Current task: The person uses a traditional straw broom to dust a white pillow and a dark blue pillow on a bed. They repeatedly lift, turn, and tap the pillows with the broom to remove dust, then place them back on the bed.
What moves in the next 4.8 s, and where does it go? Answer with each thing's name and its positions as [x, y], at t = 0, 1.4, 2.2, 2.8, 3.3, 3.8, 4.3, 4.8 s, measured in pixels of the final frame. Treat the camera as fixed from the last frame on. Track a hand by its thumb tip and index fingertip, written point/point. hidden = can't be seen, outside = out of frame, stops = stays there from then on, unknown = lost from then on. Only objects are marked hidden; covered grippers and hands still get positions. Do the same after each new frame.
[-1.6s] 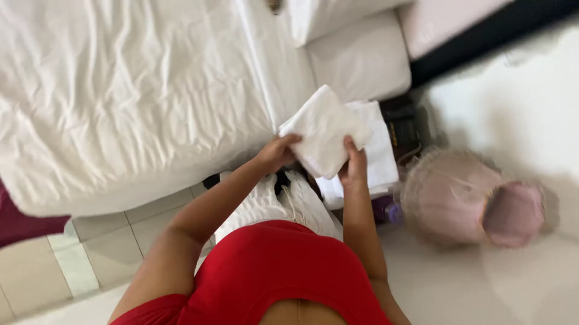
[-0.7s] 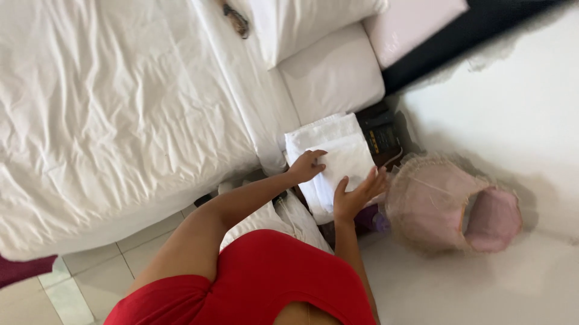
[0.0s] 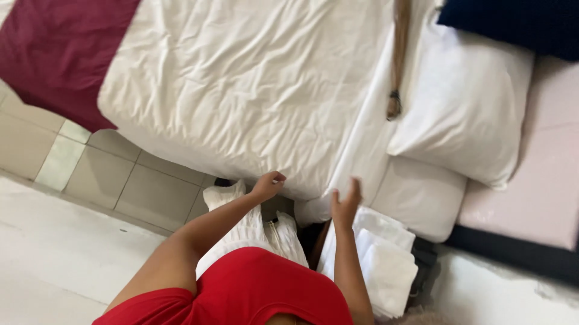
white pillow: [466, 104] [470, 90] [472, 87] [499, 90] [340, 65] [252, 90] stops
left hand: [282, 183]/[284, 179] [229, 101]/[230, 99] [277, 94]/[278, 93] [256, 85]/[259, 88] [232, 55]/[233, 52] [147, 103]/[156, 90] [226, 60]/[211, 39] [198, 59]/[174, 45]
right hand: [335, 190]/[352, 177] [406, 153]/[404, 162] [427, 112]/[421, 120] [550, 83]/outside [515, 75]/[556, 80] [346, 132]/[355, 136] [291, 70]/[306, 55] [293, 65]/[311, 51]

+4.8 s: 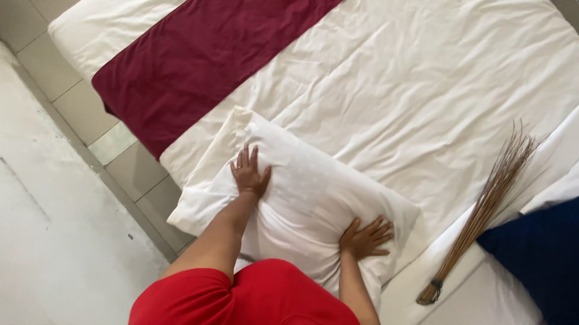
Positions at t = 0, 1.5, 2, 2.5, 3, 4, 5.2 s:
white pillow: [299, 203] [302, 217] [285, 193] [227, 110] [231, 112] [255, 115] [255, 115]
dark blue cushion: [541, 262] [541, 262] [541, 262] [541, 262] [541, 262] [541, 262] [387, 169]
straw broom: [479, 215] [479, 215] [479, 215] [479, 215] [479, 215] [479, 250] [498, 322]
left hand: [272, 168]/[257, 147] [241, 194]/[238, 188] [204, 156]/[197, 162] [184, 91]/[172, 75] [275, 173]/[266, 146] [432, 212]/[438, 206] [334, 163]/[315, 161]
right hand: [357, 219]/[381, 217] [379, 277]/[378, 284] [371, 248]/[379, 263] [301, 212]/[312, 208] [344, 278]/[346, 274] [431, 299]/[431, 297] outside

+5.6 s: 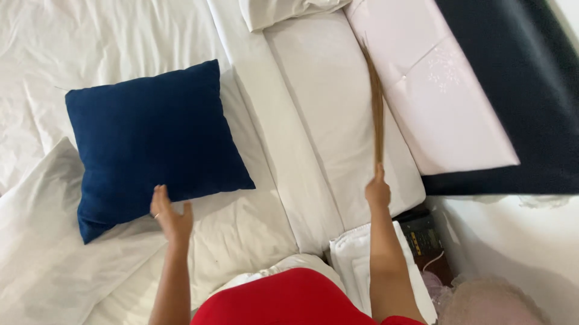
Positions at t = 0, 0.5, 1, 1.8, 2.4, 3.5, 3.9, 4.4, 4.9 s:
straw broom: [376, 117] [386, 171] [350, 235] [343, 233] [290, 107] [300, 85] [160, 23] [40, 97] [202, 1]
left hand: [190, 206]/[164, 187] [207, 208]/[193, 181] [204, 209]/[196, 182] [204, 210]/[197, 186] [205, 205]/[196, 184] [134, 151]/[104, 144] [139, 166]/[115, 161] [159, 174]/[137, 173] [151, 169]/[129, 165]
right hand: [375, 179]/[379, 165] [368, 224]/[379, 209] [339, 270]/[346, 266] [324, 249]/[323, 247] [327, 157]/[329, 150] [305, 168]/[312, 171] [212, 82]/[214, 63] [132, 100]/[117, 97] [230, 43]/[234, 28]

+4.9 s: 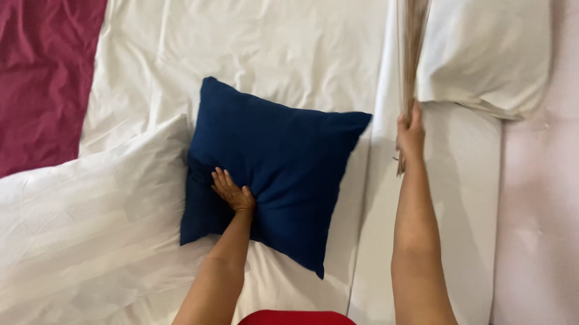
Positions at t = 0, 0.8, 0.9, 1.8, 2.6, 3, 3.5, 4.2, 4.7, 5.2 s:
white pillow: [90, 235] [90, 235] [90, 235] [86, 232] [3, 254] [6, 291] [246, 255] [256, 204] [262, 217] [251, 247]
straw broom: [410, 68] [345, 234] [345, 238] outside [218, 292] outside [420, 306] [381, 257] [148, 318] [387, 277]
left hand: [247, 187]/[226, 170] [216, 229]/[194, 212] [211, 230]/[182, 216] outside outside [62, 246]/outside [278, 303]/[283, 271] [170, 269]/[135, 256] [121, 277]/[154, 257] [131, 324]/[134, 298]
right hand: [399, 113]/[411, 99] [332, 302]/[345, 280] [331, 299]/[345, 275] outside outside outside outside [368, 315]/[370, 306] outside outside/[389, 302]

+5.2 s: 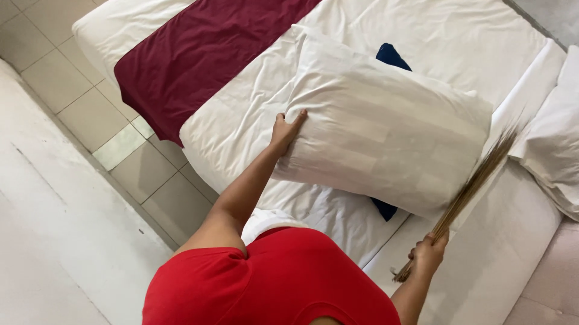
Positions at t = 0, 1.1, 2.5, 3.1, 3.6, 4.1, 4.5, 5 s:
white pillow: [380, 131] [375, 138] outside [403, 153] [417, 157] [408, 155] [415, 160] [426, 162]
straw broom: [461, 200] [433, 160] [444, 274] [524, 230] [363, 128] [470, 175] [417, 166] [463, 210]
left hand: [306, 111]/[288, 116] [316, 137]/[288, 137] [547, 106]/[523, 125] [313, 131]/[321, 125] [354, 163]/[346, 156] [347, 154]/[338, 147] [354, 153]/[338, 133] [397, 120]/[396, 90]
right hand: [433, 235]/[446, 228] [417, 245]/[431, 232] [407, 295]/[418, 292] [456, 275]/[479, 274] [380, 223]/[388, 205] [422, 237]/[436, 233] [407, 241]/[419, 231] [417, 258]/[434, 253]

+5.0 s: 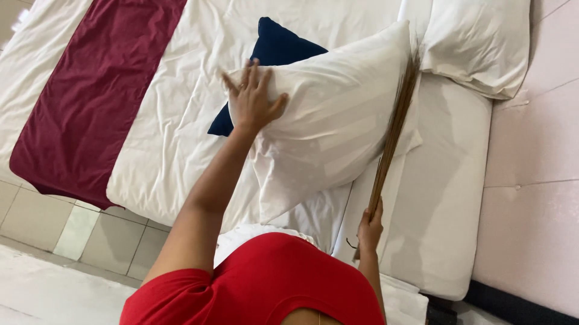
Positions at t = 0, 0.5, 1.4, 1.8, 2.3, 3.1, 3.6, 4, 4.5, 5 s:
white pillow: [330, 122] [323, 121] [286, 129] [285, 130] [294, 126] [408, 145] [468, 172] [454, 181] stops
straw broom: [391, 144] [404, 160] [348, 154] [348, 154] [348, 154] [348, 154] [348, 154] [348, 154] [348, 154] [348, 145]
left hand: [285, 96]/[270, 69] [237, 155]/[223, 159] [221, 121]/[220, 116] [221, 142]/[222, 144] [235, 162]/[223, 137] [359, 192]/[355, 158] [406, 207]/[407, 173] [349, 201]/[347, 185] [287, 170]/[285, 166] [238, 137]/[214, 132]
right hand: [367, 208]/[380, 196] [369, 205]/[385, 198] [336, 150]/[335, 152] [324, 172]/[319, 174] [308, 182]/[320, 174] [448, 203]/[460, 197] [535, 210]/outside [412, 195]/[439, 181] [397, 201]/[424, 191] [321, 201]/[331, 193]

